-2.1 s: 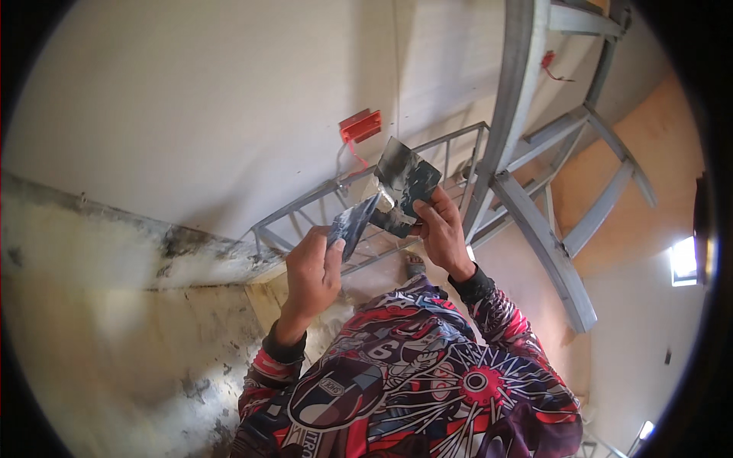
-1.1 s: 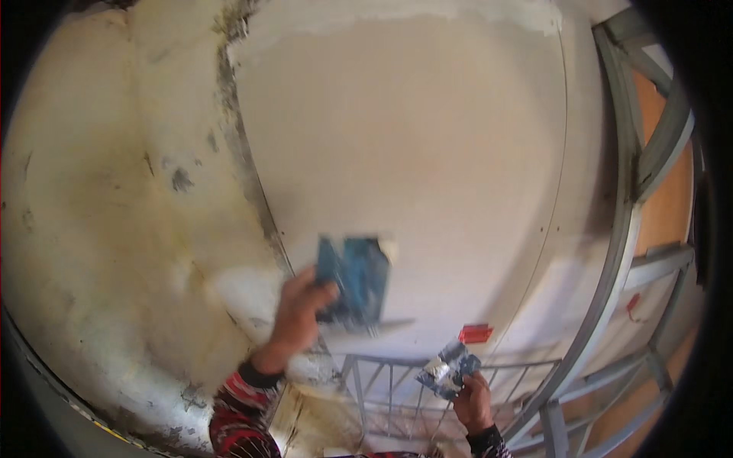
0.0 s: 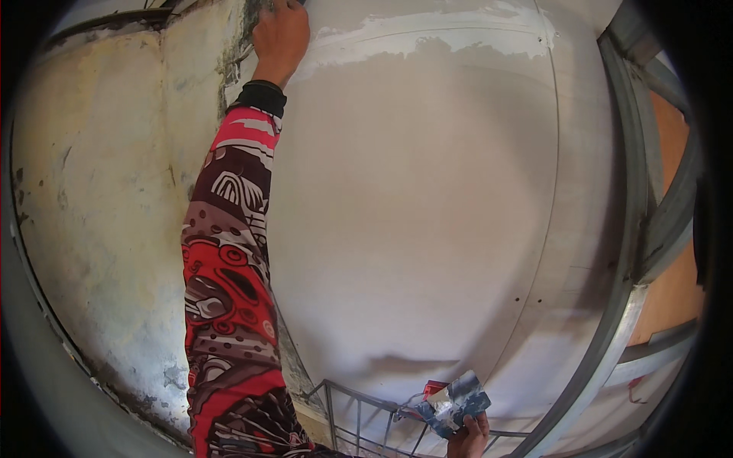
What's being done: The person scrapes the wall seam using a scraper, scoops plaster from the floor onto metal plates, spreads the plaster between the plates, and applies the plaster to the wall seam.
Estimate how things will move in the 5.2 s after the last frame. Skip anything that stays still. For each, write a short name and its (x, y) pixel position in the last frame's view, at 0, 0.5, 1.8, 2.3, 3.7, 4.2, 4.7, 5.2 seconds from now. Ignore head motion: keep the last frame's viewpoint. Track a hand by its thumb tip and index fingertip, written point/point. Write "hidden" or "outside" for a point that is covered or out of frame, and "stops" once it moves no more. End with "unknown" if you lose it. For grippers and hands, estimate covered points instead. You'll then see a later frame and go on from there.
dark metal scraper plate: (281, 3) (295, 0) (280, 44) (291, 3) hidden hidden (239, 85) (328, 337)
blue metal plate with plaster: (454, 404) (458, 403) (460, 401) (457, 400) (451, 396) (448, 397) (448, 392) (392, 382)
left hand: (294, 17)/(291, 11) (297, 3)/(289, 3) (278, 63)/(278, 61) (289, 19)/(291, 13) (277, 6)/(275, 5) (285, 22)/(280, 21) (247, 92)/(248, 89) (315, 342)/(314, 341)
right hand: (464, 422)/(465, 410) (467, 421)/(469, 407) (468, 420)/(468, 409) (470, 412)/(475, 399) (461, 410)/(463, 403) (458, 411)/(458, 406) (459, 408)/(458, 404) (406, 397)/(412, 380)

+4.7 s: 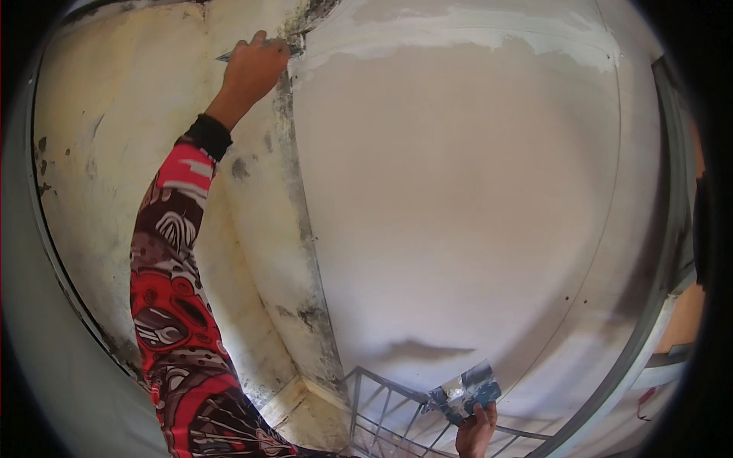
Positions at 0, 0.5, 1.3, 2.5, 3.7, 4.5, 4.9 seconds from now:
dark metal scraper plate: (266, 52) (352, 330) (334, 375) (336, 367) (292, 290) (236, 102) (247, 92)
blue metal plate with plaster: (465, 392) (413, 380) (394, 378) (397, 362) (403, 377) (410, 379) (409, 380)
left hand: (274, 60)/(275, 57) (337, 336)/(337, 334) (320, 391)/(324, 381) (311, 371)/(321, 361) (279, 301)/(283, 288) (244, 122)/(235, 109) (271, 102)/(268, 98)
right hand: (474, 408)/(474, 404) (427, 396)/(434, 379) (409, 392)/(411, 375) (407, 381)/(411, 363) (417, 390)/(417, 371) (423, 392)/(428, 375) (422, 393)/(427, 373)

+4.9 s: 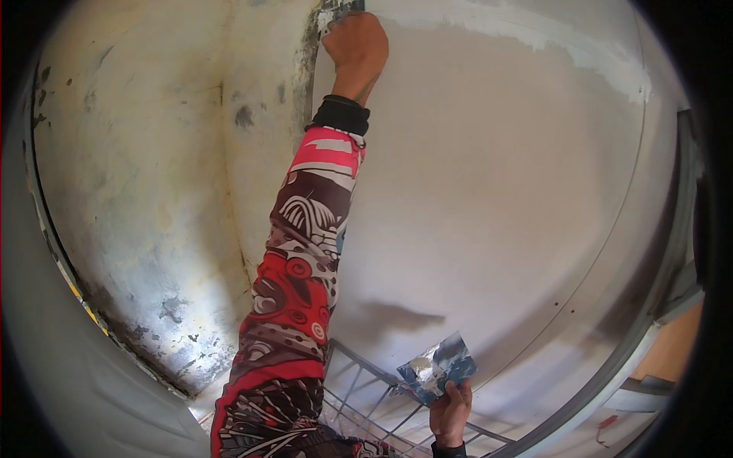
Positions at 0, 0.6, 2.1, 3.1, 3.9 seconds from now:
dark metal scraper plate: (341, 11) (318, 17) (412, 315) (318, 360) (359, 197)
blue metal plate with plaster: (436, 369) (438, 368) (441, 354) (417, 376) (424, 382)
left hand: (367, 32)/(361, 27) (326, 39)/(321, 37) (394, 320)/(395, 316) (309, 359)/(313, 352) (328, 202)/(348, 189)
right hand: (449, 383)/(455, 364) (449, 382)/(456, 363) (449, 374)/(457, 352) (428, 389)/(427, 376) (432, 397)/(432, 383)

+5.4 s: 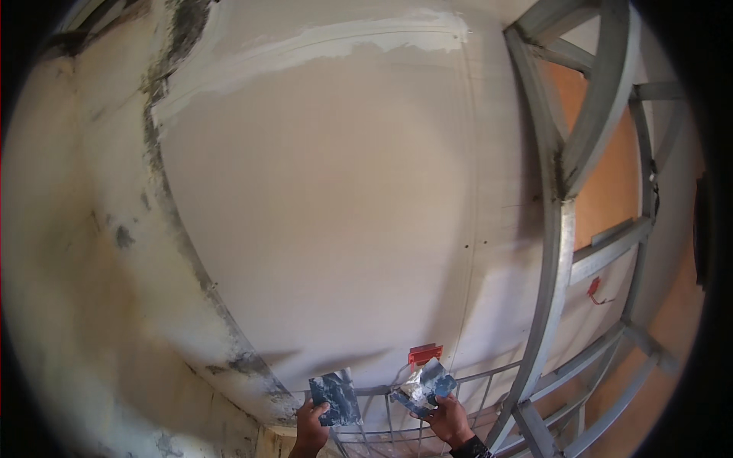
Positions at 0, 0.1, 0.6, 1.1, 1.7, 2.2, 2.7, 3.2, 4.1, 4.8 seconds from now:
dark metal scraper plate: (334, 397) (335, 396) (339, 380) (340, 398) (319, 422) (303, 428) (300, 436) (303, 436) outside outside
blue metal plate with plaster: (423, 388) (424, 389) (424, 387) (428, 387) (400, 396) (380, 406) (366, 410) (366, 412) (381, 416) (401, 433)
left hand: (329, 416)/(327, 404) (329, 419)/(327, 405) (335, 387)/(334, 375) (335, 405)/(333, 398) (321, 432)/(317, 425) (294, 430)/(299, 426) (296, 439)/(297, 436) (299, 442)/(301, 441) outside outside
right hand: (438, 398)/(432, 384) (439, 399)/(433, 385) (438, 398)/(432, 385) (443, 390)/(439, 388) (414, 403)/(409, 399) (396, 411)/(390, 409) (382, 416)/(376, 415) (382, 419)/(373, 405) (398, 421)/(389, 415) (412, 441)/(410, 434)

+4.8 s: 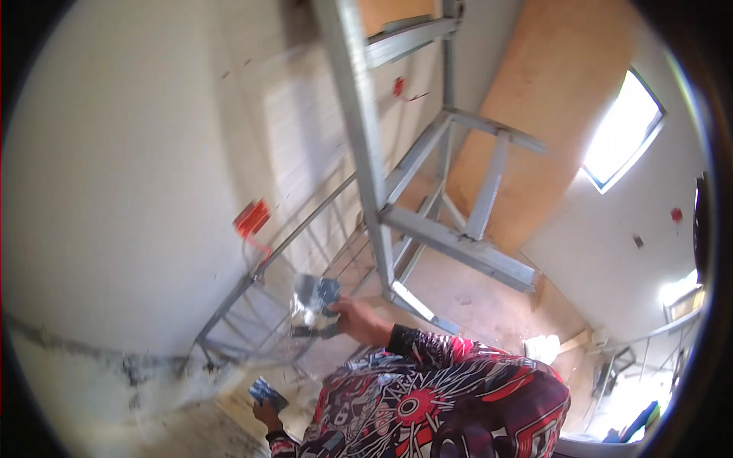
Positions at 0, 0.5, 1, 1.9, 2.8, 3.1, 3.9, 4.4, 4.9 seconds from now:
dark metal scraper plate: (268, 395) (284, 340) (282, 313) (258, 335) (242, 358) (249, 360) (255, 370) stops
blue metal plate with plaster: (315, 306) (337, 286) (321, 275) (307, 277) (261, 282) (260, 280) (257, 289) (270, 290) (261, 290)
left hand: (265, 399)/(263, 397) (286, 332)/(286, 334) (313, 274)/(311, 275) (261, 344)/(249, 334) (250, 363)/(246, 362) (260, 367)/(255, 370) (256, 375)/(256, 377) stops
right hand: (332, 305)/(323, 300) (350, 287)/(345, 282) (331, 287)/(325, 280) (326, 282)/(319, 283) (280, 279)/(271, 283) (279, 287)/(273, 289) (273, 294)/(269, 295) (280, 285)/(272, 287) (272, 288)/(265, 290)

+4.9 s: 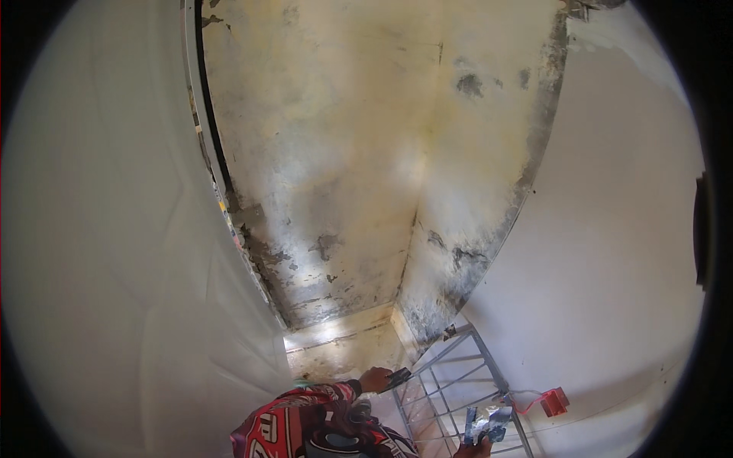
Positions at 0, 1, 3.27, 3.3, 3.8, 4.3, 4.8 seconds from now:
dark metal scraper plate: (397, 378) (355, 365) hidden hidden hidden (381, 392) (485, 387)
blue metal plate with plaster: (487, 425) (460, 358) (388, 406) (390, 406) (398, 413) (480, 381) (517, 364)
left hand: (390, 379)/(391, 376) (349, 370)/(348, 369) (347, 415)/(343, 410) (349, 413)/(345, 408) (359, 416)/(355, 406) (374, 402)/(370, 395) (462, 402)/(475, 391)
right hand: (485, 436)/(485, 428) (467, 370)/(466, 360) (401, 410)/(396, 404) (401, 410)/(396, 405) (408, 418)/(404, 413) (472, 404)/(482, 391) (522, 376)/(520, 368)

